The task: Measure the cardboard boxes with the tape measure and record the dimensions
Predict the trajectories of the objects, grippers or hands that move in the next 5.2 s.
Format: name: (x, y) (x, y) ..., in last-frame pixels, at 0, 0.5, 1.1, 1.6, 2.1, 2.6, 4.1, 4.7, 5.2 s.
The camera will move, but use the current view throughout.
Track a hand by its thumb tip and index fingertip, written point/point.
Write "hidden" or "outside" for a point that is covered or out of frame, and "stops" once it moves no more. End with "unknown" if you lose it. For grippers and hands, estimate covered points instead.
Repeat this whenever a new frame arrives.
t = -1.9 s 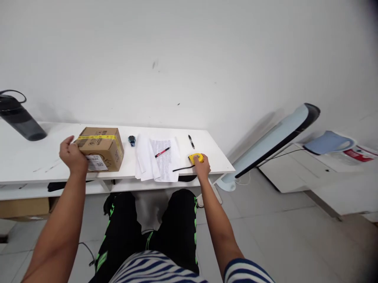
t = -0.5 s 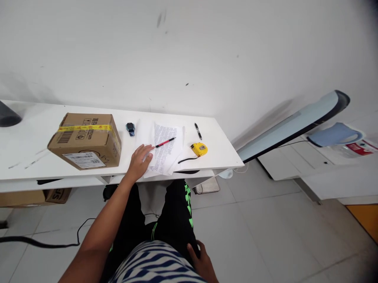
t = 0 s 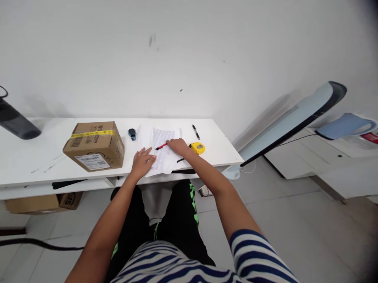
yellow tape measure: (198, 149) (198, 149) (198, 149) (198, 149) (198, 149) (198, 149) (194, 146) (191, 146) (186, 148)
red pen: (162, 145) (181, 150) (180, 148) (181, 149) (181, 149) (181, 150) (154, 146) stops
left hand: (154, 157)/(157, 158) (156, 160)/(156, 156) (154, 160)/(155, 156) (156, 161)/(155, 156) (155, 161)/(155, 156) (154, 161)/(155, 156) (145, 164)/(144, 157) (149, 163)/(149, 157) (97, 140)/(86, 133)
right hand: (172, 145)/(169, 141) (174, 143)/(170, 151) (171, 147)/(172, 154) (171, 147)/(172, 154) (171, 147)/(173, 155) (171, 147)/(173, 155) (195, 143)/(199, 142) (187, 144)/(196, 138) (183, 149)/(188, 141)

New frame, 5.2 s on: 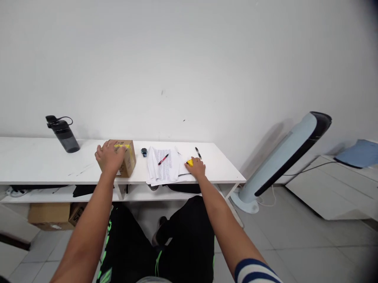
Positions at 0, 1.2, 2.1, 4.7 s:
small cardboard box with yellow tape: (123, 158) (128, 163) (121, 160) (133, 166)
yellow tape measure: (190, 163) (191, 164) (132, 135) (135, 143)
left hand: (124, 147)/(118, 143) (125, 156)/(126, 152) (120, 136)/(127, 147) (117, 154)/(112, 149)
right hand: (187, 163)/(192, 157) (185, 161)/(188, 161) (124, 143)/(127, 136) (137, 147)/(131, 137)

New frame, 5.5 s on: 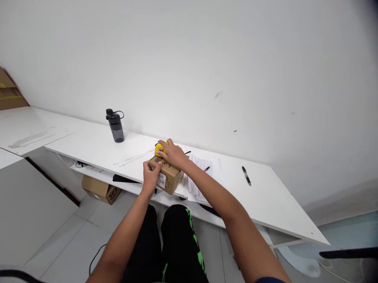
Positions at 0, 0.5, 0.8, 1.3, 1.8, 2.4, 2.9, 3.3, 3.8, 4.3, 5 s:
small cardboard box with yellow tape: (167, 175) (167, 170) (169, 168) (171, 168) (171, 168) (171, 168) (155, 157) (146, 161) (151, 165) (152, 168) (153, 164)
yellow tape measure: (159, 149) (176, 154) (189, 161) (196, 166) (191, 164) (191, 154) (200, 153) (179, 160) (142, 146) (147, 149) (174, 157)
left hand: (160, 162)/(154, 161) (160, 162)/(154, 161) (162, 161)/(156, 152) (161, 160)/(161, 152) (161, 160)/(161, 152) (158, 159)/(159, 148) (135, 155)/(138, 153) unknown
right hand: (158, 152)/(159, 142) (175, 159)/(173, 150) (186, 167)/(184, 157) (193, 171)/(192, 161) (188, 169)/(187, 158) (189, 160)/(187, 150) (198, 155)/(206, 141) (176, 161)/(185, 147) (141, 149)/(140, 139) (147, 152)/(146, 143) (174, 162)/(173, 152)

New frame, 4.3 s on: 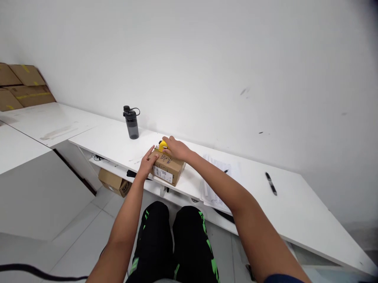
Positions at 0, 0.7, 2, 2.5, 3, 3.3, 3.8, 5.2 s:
small cardboard box with yellow tape: (168, 167) (169, 162) (180, 161) (176, 159) stops
yellow tape measure: (163, 146) (191, 157) (178, 155) stops
red pen: (226, 171) hidden (226, 171) (239, 176) (258, 183) (275, 188) (234, 183) (254, 188)
printed paper sheets: (220, 185) (220, 185) (220, 185) (220, 185) (239, 176) (234, 178) (221, 186) (224, 181)
left hand: (157, 154)/(153, 146) (156, 154)/(157, 147) (169, 154)/(172, 146) (229, 203)/(226, 188) (244, 193)/(231, 171) (235, 173)/(237, 175) (228, 199)/(231, 190) (222, 192)/(221, 183)
right hand: (163, 150)/(163, 140) (192, 162)/(191, 151) (233, 174)/(226, 168) (248, 177)/(241, 175) unknown

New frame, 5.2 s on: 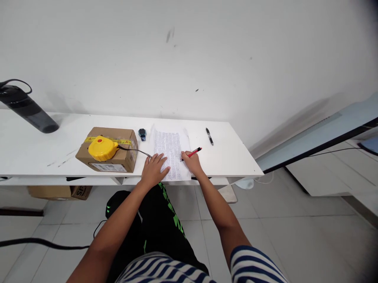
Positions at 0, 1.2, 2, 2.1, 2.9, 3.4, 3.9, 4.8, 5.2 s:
small cardboard box with yellow tape: (109, 150) (109, 150) (109, 150) (109, 150) (109, 150) (114, 159) stops
yellow tape measure: (102, 149) (102, 149) (102, 149) (102, 149) (102, 149) (99, 159) (100, 161) (100, 159) (99, 156)
red pen: (192, 153) (193, 154) (194, 153) (193, 154) (164, 159) stops
right hand: (182, 152)/(184, 160) (183, 152)/(185, 161) (184, 153)/(185, 161) (184, 153)/(184, 161) (116, 164)/(116, 146) (91, 170)/(84, 158) (91, 169)/(83, 159) (92, 172)/(84, 156) (93, 171)/(87, 143)

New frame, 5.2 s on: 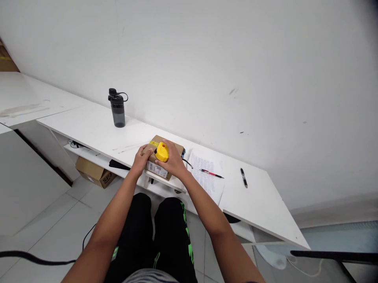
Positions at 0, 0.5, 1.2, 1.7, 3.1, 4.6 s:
yellow tape measure: (162, 152) (162, 139) (156, 138) (171, 146) (166, 134) (185, 152)
right hand: (155, 161)/(161, 140) (157, 138)/(160, 137) (150, 135)/(155, 138) (166, 145)/(171, 146) (161, 131)/(164, 131) (180, 148)/(183, 147)

